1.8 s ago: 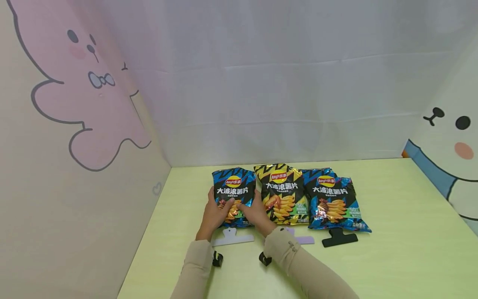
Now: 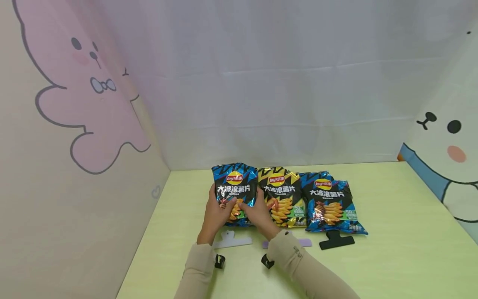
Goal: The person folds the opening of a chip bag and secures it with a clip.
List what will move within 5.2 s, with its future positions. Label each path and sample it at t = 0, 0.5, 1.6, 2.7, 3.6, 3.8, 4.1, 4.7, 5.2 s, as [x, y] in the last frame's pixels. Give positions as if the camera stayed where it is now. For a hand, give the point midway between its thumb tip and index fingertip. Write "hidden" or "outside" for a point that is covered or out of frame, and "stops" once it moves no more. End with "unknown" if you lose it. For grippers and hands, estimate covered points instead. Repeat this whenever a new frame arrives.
blue Lay's chip bag: [235, 194] [237, 195] [240, 192] [250, 191] [255, 190] [256, 190] [258, 190] [262, 190] [264, 191]
left hand: [224, 190] [225, 190] [228, 187] [238, 186] [243, 186] [244, 186] [246, 185] [249, 187] [251, 189]
right hand: [247, 194] [248, 194] [253, 191] [263, 191] [267, 190] [269, 190] [271, 190] [275, 191] [279, 193]

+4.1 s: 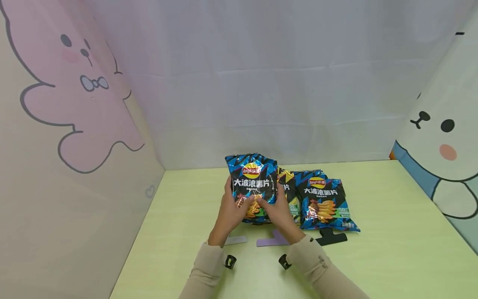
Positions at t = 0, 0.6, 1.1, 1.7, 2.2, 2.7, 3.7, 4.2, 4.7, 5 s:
blue Lay's chip bag: [252, 189] [256, 189] [259, 190] [263, 191] [265, 192] [268, 194] [277, 201] [278, 202] stops
left hand: [241, 184] [243, 186] [246, 188] [248, 189] [251, 190] [252, 191] [260, 197] [261, 198] stops
right hand: [265, 189] [269, 190] [273, 192] [277, 192] [280, 194] [282, 195] [295, 204] [297, 205] stops

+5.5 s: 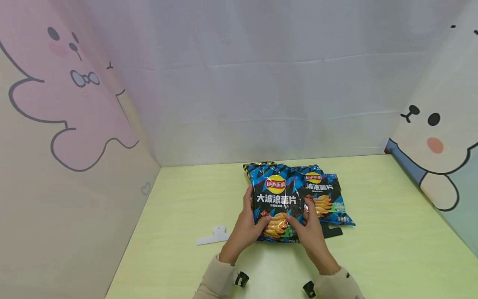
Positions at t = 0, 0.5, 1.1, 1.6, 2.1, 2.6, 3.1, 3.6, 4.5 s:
blue Lay's chip bag: [276, 203] [277, 207] [278, 211] [279, 214] [280, 216] [280, 218] [279, 219] stops
left hand: [259, 199] [259, 202] [260, 207] [260, 210] [261, 212] [261, 213] [261, 215] [255, 210] [258, 180]
right hand: [295, 204] [295, 207] [293, 212] [295, 214] [297, 215] [297, 212] [303, 201] stops

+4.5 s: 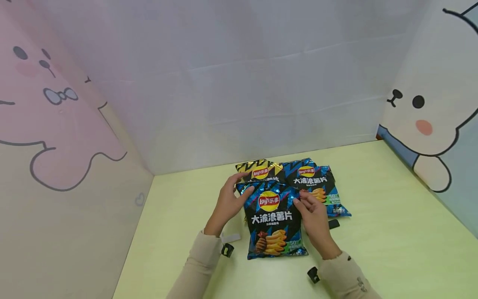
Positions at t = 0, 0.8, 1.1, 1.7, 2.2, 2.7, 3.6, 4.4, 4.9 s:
left hand: [250, 180] [268, 181] [268, 183] [269, 182] [268, 183] [268, 184] [269, 185] [273, 186] [274, 186]

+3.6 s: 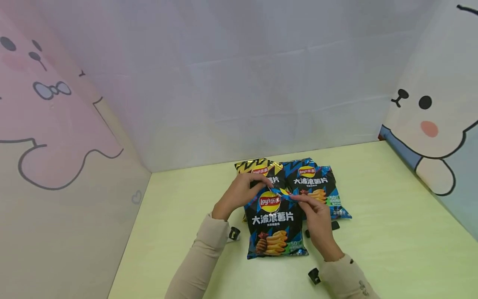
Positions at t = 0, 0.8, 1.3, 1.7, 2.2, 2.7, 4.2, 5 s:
left hand: [268, 186] [272, 187] [273, 187] [273, 187] [271, 188] [269, 184] [216, 210] [216, 232]

